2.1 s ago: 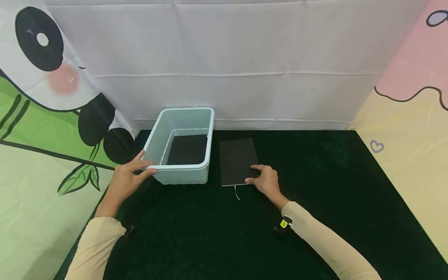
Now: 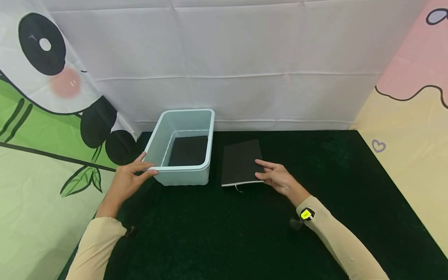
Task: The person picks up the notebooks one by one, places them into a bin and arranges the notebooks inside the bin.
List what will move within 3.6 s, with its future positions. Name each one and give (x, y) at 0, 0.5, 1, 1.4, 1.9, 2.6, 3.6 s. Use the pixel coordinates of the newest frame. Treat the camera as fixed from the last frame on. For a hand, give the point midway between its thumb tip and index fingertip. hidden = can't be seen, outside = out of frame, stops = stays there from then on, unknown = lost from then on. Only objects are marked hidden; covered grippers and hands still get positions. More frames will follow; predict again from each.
black notebook with ribbon bookmark: (242, 163) (248, 156) (250, 147) (243, 137) (227, 127) (205, 123) (190, 130)
right hand: (250, 166) (257, 161) (260, 154) (254, 144) (239, 132) (215, 127) (195, 131)

